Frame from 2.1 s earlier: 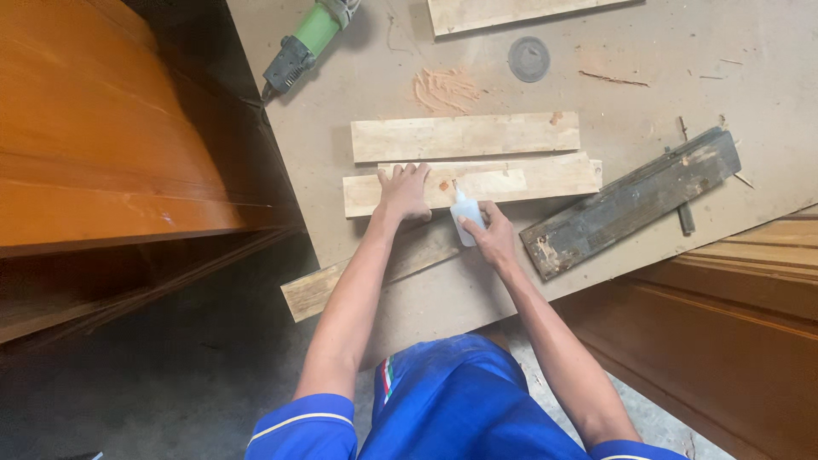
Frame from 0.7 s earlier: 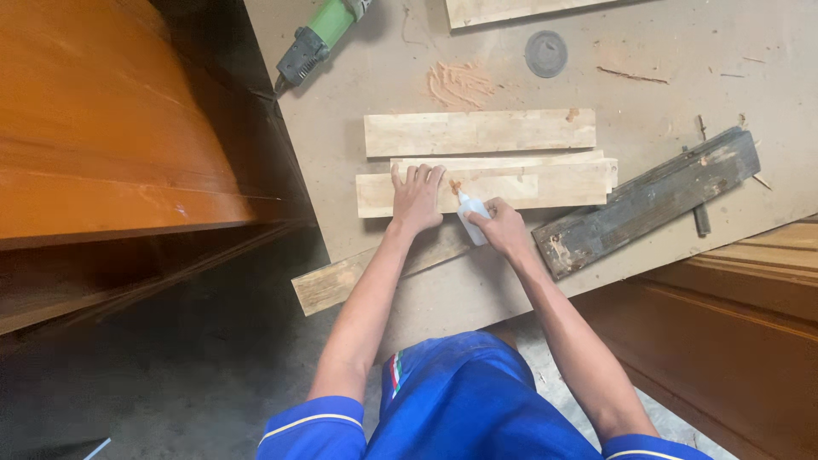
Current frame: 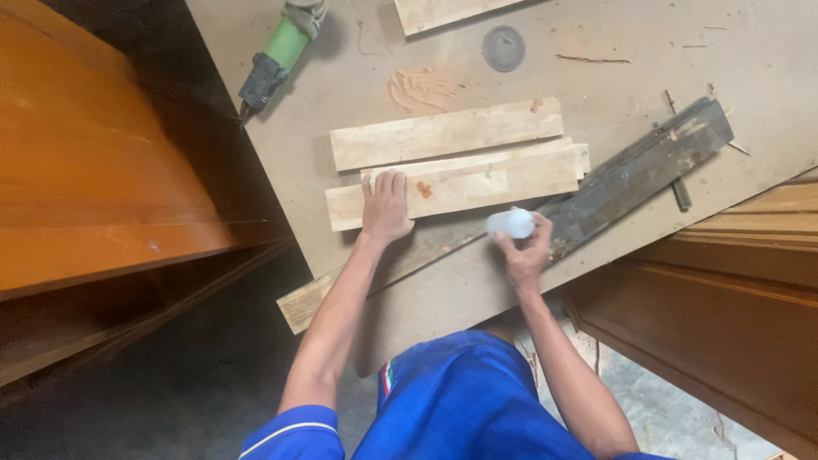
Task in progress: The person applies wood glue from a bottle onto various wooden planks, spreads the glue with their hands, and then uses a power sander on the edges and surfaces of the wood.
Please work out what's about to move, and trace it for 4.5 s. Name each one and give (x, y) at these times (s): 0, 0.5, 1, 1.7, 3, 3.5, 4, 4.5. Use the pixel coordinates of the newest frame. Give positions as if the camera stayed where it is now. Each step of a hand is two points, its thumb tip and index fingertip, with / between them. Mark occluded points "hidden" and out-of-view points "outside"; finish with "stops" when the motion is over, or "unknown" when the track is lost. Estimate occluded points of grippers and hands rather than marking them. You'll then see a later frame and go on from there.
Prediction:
white glue bottle: (510, 225) (575, 219) (611, 121) stops
wooden plank with one pale and one weathered face: (451, 188) (445, 181) (413, 118) (432, 176) (450, 187) (450, 189) (447, 190) (454, 185)
left hand: (401, 218)/(403, 179) (392, 215)/(390, 173) (338, 218)/(332, 203) (383, 230)/(387, 209) (395, 205)/(392, 205) (405, 202)/(397, 204) (404, 197)/(397, 195) (408, 196)/(399, 195)
right hand: (495, 233)/(529, 217) (558, 220)/(596, 218) (593, 125)/(630, 114) (593, 155)/(652, 148) (398, 100)/(405, 99) (416, 204)/(425, 207) (428, 211)/(426, 203) (423, 221)/(420, 202)

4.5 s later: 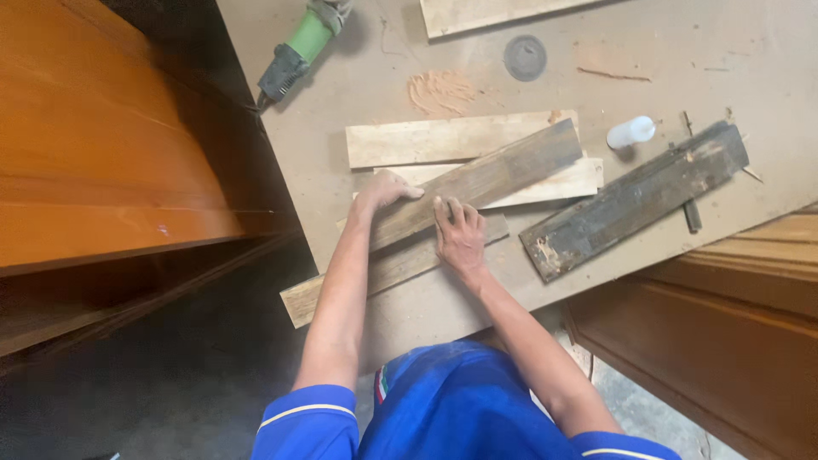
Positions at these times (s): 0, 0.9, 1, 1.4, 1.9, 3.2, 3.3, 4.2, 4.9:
white glue bottle: (630, 133) (630, 133) (630, 133) (630, 133) (630, 133) (458, 235) (457, 235) (452, 233) (460, 234)
right hand: (437, 221)/(435, 202) (459, 232)/(431, 200) (462, 228)/(438, 197) (482, 220)/(464, 190) (534, 194)/(568, 159) (450, 247)/(465, 230) (450, 245)/(465, 229) (444, 240)/(463, 226) (451, 245)/(467, 225)

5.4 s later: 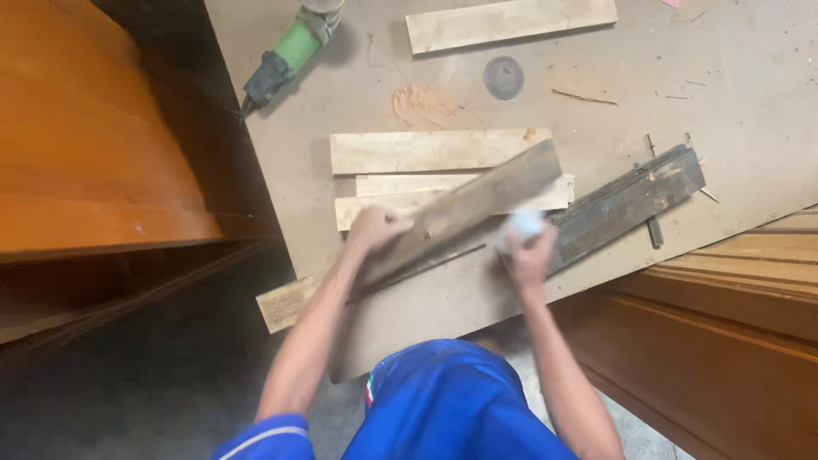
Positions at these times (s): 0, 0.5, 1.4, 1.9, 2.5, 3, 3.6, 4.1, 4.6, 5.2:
white glue bottle: (524, 227) (608, 173) (606, 144) stops
wooden plank with one pale and one weathered face: (454, 215) (414, 269) hidden hidden hidden (410, 266) stops
pale jointed wooden plank: hidden hidden outside outside outside outside (455, 160) (450, 198) (456, 186) (456, 194)
left hand: (410, 226)/(400, 229) (349, 281)/(334, 288) (250, 96)/(251, 113) outside outside (277, 138)/(326, 120) (306, 267)/(368, 235) (307, 256)/(357, 246) (347, 243)/(340, 230) (350, 230)/(341, 227)
right hand: (510, 231)/(533, 224) (589, 174)/(624, 169) (495, 169)/(515, 144) unknown

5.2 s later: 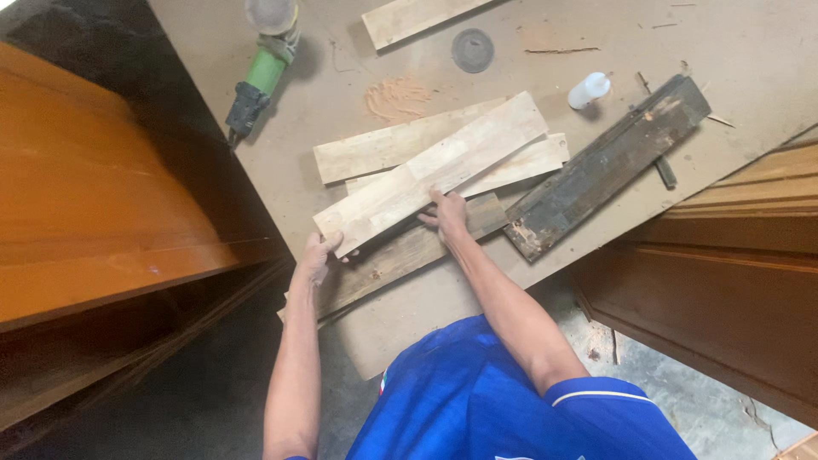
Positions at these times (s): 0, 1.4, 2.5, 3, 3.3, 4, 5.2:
pair of pale wooden planks: (511, 166) (511, 166) (511, 166) (511, 166) (511, 166) (511, 166) (457, 173)
pale jointed wooden plank: (432, 174) (430, 171) (429, 259) (409, 252) (411, 252) (384, 281) (380, 273)
left hand: (348, 229)/(341, 228) (341, 224)/(328, 218) (334, 309)/(320, 295) (307, 290)/(275, 290) (309, 280)/(275, 295) (292, 328)/(290, 325) (364, 234)/(329, 218)
right hand: (431, 191)/(441, 194) (434, 229)/(427, 198) (429, 270)/(428, 271) (458, 255)/(456, 257) (508, 204)/(519, 194) (454, 220)/(481, 215) (502, 195)/(480, 152)

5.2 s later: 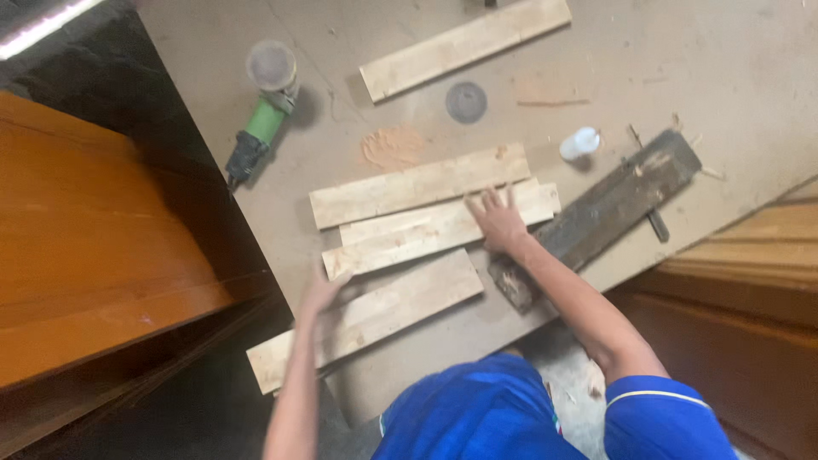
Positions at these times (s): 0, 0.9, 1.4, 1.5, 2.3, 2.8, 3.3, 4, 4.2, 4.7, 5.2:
green power sander: (265, 121) (265, 121) (265, 121) (265, 121) (263, 127) (287, 186) (431, 248) (466, 255) (464, 255) (489, 232) (502, 194)
pale wooden plank with a knot at one end: (421, 185) (421, 185) (421, 185) (421, 185) (421, 185) (421, 185) (421, 185) (421, 185) (421, 185) (421, 185) (375, 213)
pair of pale wooden planks: (440, 229) (435, 106) (469, 63) (467, 59) (460, 43) stops
left hand: (352, 279)/(320, 261) (339, 184)/(326, 182) (367, 167)/(351, 151) (371, 201)/(342, 172) (277, 169)/(233, 145) (314, 232)/(293, 227) (432, 325)/(418, 294) (411, 308)/(406, 309) (413, 307)/(413, 310) (380, 256)/(370, 234) (315, 288)/(296, 256)
right hand: (490, 242)/(469, 200) (463, 96)/(447, 87) (510, 49)/(490, 21) (515, 52)/(500, 16) (506, 295)/(506, 274) (444, 294)/(453, 264) (453, 215)/(431, 214) (476, 220)/(480, 220) (470, 218)/(481, 219) (480, 201)/(509, 195) (485, 182)/(506, 140)

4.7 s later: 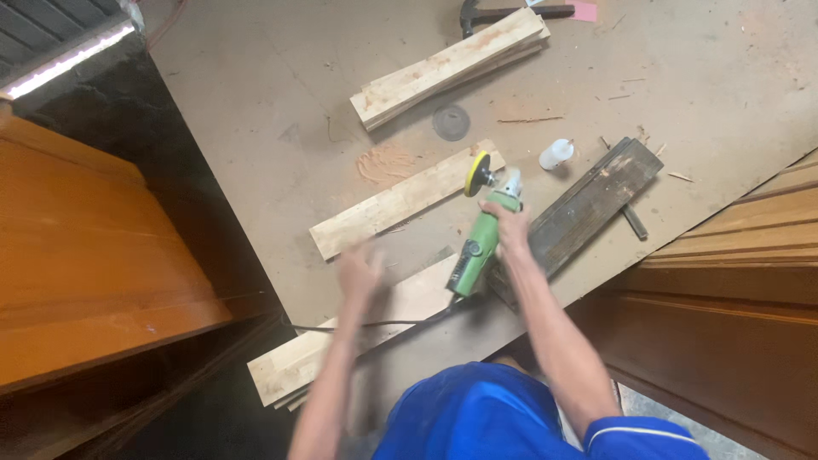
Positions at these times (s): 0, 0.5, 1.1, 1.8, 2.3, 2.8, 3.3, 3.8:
green power sander: (484, 233) (493, 197) (452, 183) (448, 175) (444, 175) (448, 177) (486, 184) (465, 200)
pale wooden plank with a knot at one end: (406, 199) (375, 223) (366, 242) (366, 238) (364, 237) (363, 239) (374, 228) (370, 239)
left hand: (382, 261)/(372, 240) (320, 295)/(300, 266) (315, 316)/(291, 278) (317, 315)/(291, 280) (314, 313)/(290, 278) (313, 312)/(288, 276) (305, 306)/(285, 281) (311, 284)/(304, 273)
right hand: (474, 204)/(501, 198) (478, 187)/(496, 148) (443, 193)/(454, 155) (443, 187)/(453, 149) (444, 188)/(448, 150) (440, 192)/(451, 155) (460, 170)/(483, 135) (453, 208)/(460, 169)

